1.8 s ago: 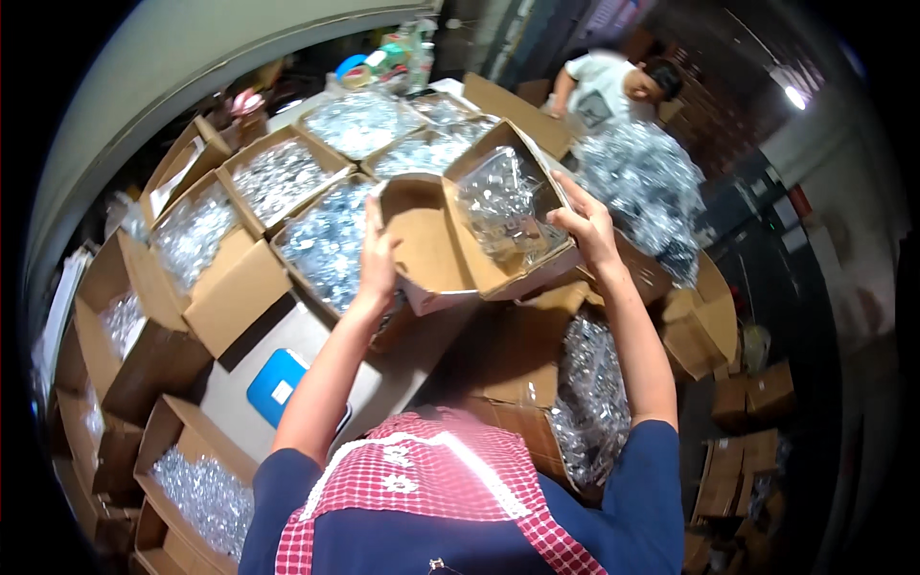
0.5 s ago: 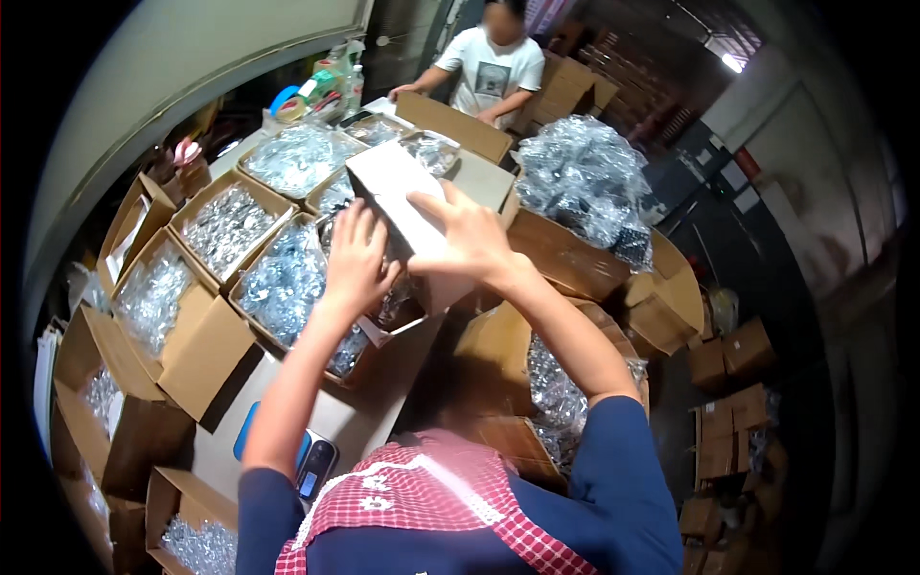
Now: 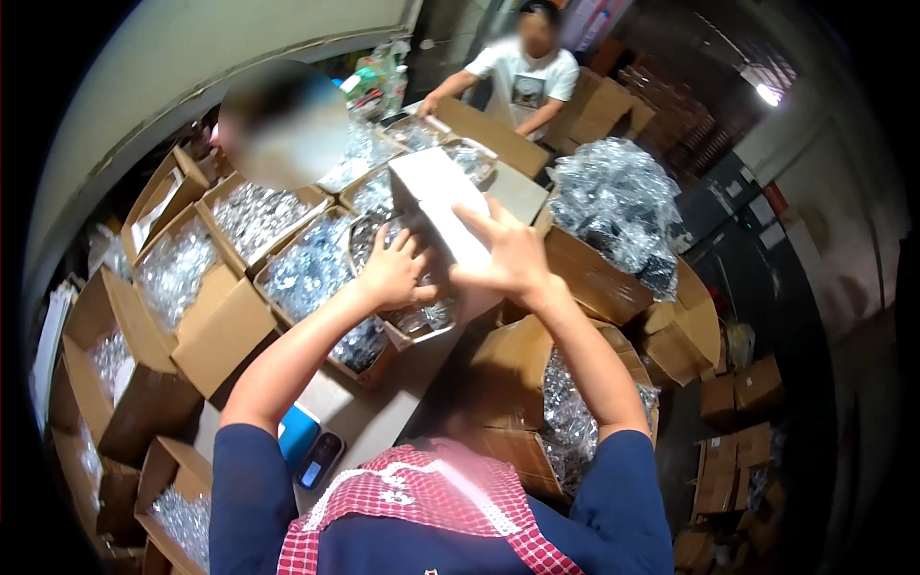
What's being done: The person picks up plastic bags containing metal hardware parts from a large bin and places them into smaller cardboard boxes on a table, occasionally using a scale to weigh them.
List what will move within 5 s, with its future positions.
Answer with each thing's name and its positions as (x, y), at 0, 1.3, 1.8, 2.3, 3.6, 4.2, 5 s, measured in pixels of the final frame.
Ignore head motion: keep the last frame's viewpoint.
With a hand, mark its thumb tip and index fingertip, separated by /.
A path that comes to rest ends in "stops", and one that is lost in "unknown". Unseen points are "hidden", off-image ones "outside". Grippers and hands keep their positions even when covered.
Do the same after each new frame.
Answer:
small rectangular white-sided cardboard box: (446, 223) (479, 188) (415, 176) (332, 157) (194, 383) (298, 441) (267, 422)
small worn white-sided cardboard tray: (407, 287) (407, 287) (407, 287) (410, 278) (515, 207) stops
bunch of clear hardware bags: (402, 273) (408, 280) (407, 292) (408, 278) (515, 204) stops
left hand: (437, 291)/(430, 246) (430, 285)/(424, 230) (377, 221)/(390, 211) (326, 193)/(364, 180) (197, 456)/(186, 437) (250, 460)/(248, 431) outside/(222, 563)
right hand: (463, 270)/(463, 207) (545, 189)/(546, 165) (481, 225)/(477, 201) (462, 305)/(448, 290) (520, 224)/(518, 228) (380, 401)/(373, 397) (338, 413)/(316, 418)

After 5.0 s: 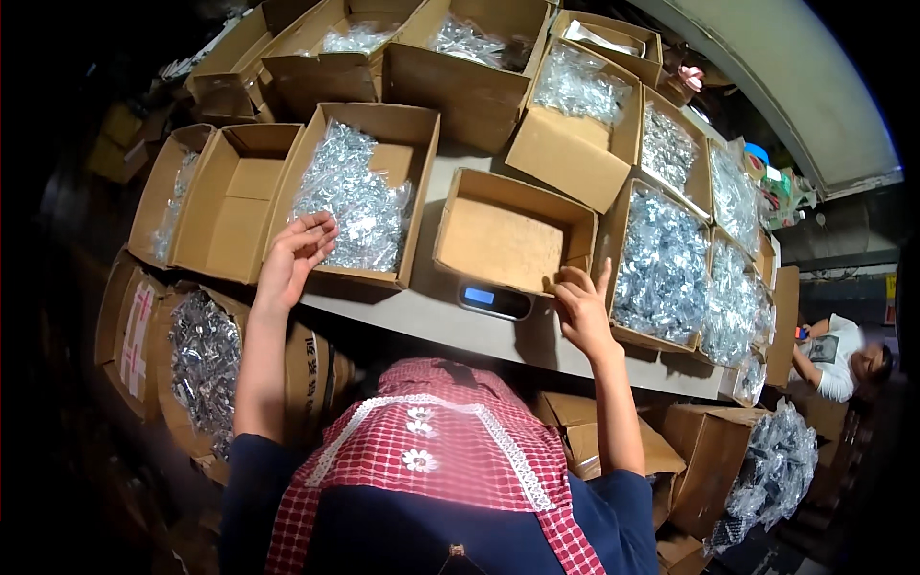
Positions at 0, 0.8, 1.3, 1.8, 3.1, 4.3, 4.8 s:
open brown flapless cardboard box: (239, 198) (239, 198) (239, 198) (239, 198) (163, 509) (146, 487) (120, 497)
left hand: (316, 233)/(326, 218) (379, 376)/(384, 359) (344, 389)/(351, 374) (332, 407)/(334, 397) (321, 564)/(317, 559) (228, 558)/(231, 556) (129, 513)/(132, 512)
right hand: (561, 306)/(550, 286) outside outside (283, 363)/(297, 372) (196, 511)/(192, 517) (154, 495)/(154, 492) (118, 487)/(120, 491)

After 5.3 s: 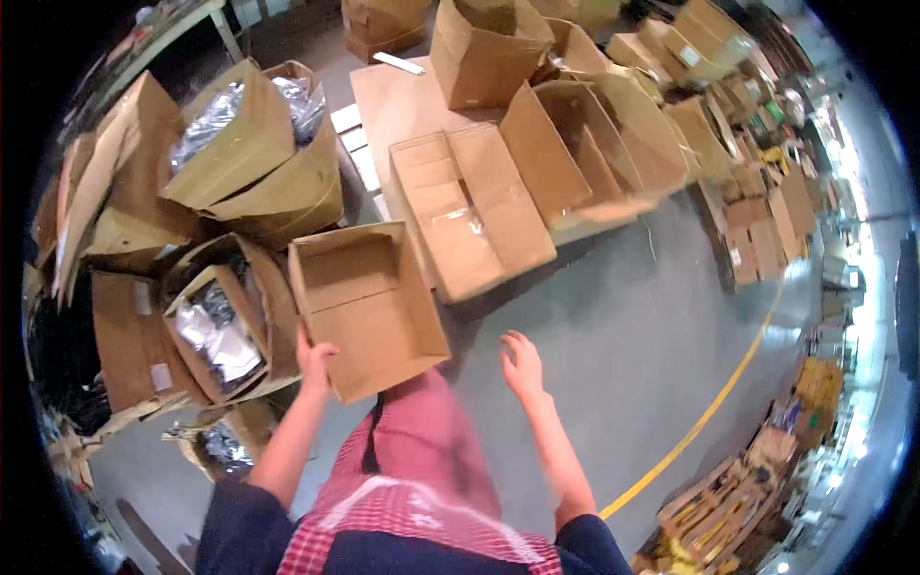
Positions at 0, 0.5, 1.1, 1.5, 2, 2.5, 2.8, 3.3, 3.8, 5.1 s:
open brown flapless cardboard box: (368, 308) (361, 226) (373, 202) (409, 207) (484, 234) (481, 238) (483, 231) (468, 192) stops
large flapped carton of dowel bags: (469, 206) (468, 188) (462, 211) (457, 203) (477, 219) (460, 170) (456, 178) (464, 174) stops
bunch of bagged wooden dowels: hidden hidden hidden hidden hidden (438, 154) (438, 154) (438, 154) (455, 161) (468, 209)
left hand: (330, 345)/(309, 311) (334, 260)/(337, 257) (364, 223)/(342, 216) (394, 224)/(356, 200) (495, 241)/(443, 251) (499, 242)/(449, 259) (499, 233)/(449, 249) (443, 191)/(426, 174) (439, 162)/(406, 162) (433, 165)/(407, 181)
right hand: (503, 346)/(502, 330) (491, 246)/(479, 258) (451, 248)/(449, 240) (492, 267)/(494, 270) (515, 202)/(526, 200) (490, 119)/(491, 114) (462, 130)/(458, 125) (464, 163)/(484, 153) (467, 151)/(486, 149) (463, 163)/(482, 163)

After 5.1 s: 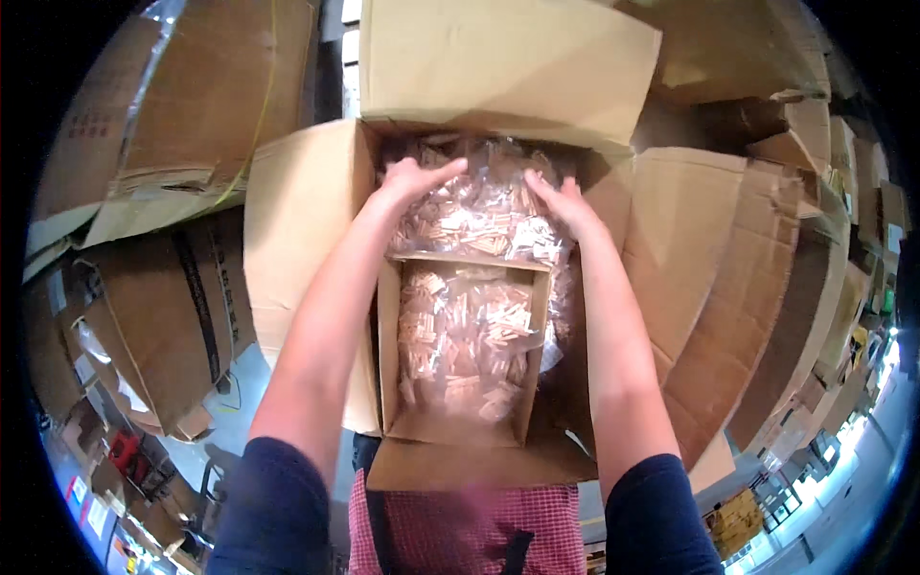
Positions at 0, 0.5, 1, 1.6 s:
bunch of bagged wooden dowels: (482, 204) (496, 197) (468, 337) (468, 337)
bunch of bagged wooden dowels: hidden hidden (477, 202) (499, 196)
left hand: (463, 170)/(414, 166) (495, 170)/(497, 168) (424, 342)/(430, 320) (496, 164)/(498, 173)
right hand: (531, 177)/(568, 179) (501, 184)/(494, 163) (533, 252)/(528, 239) (494, 169)/(492, 156)

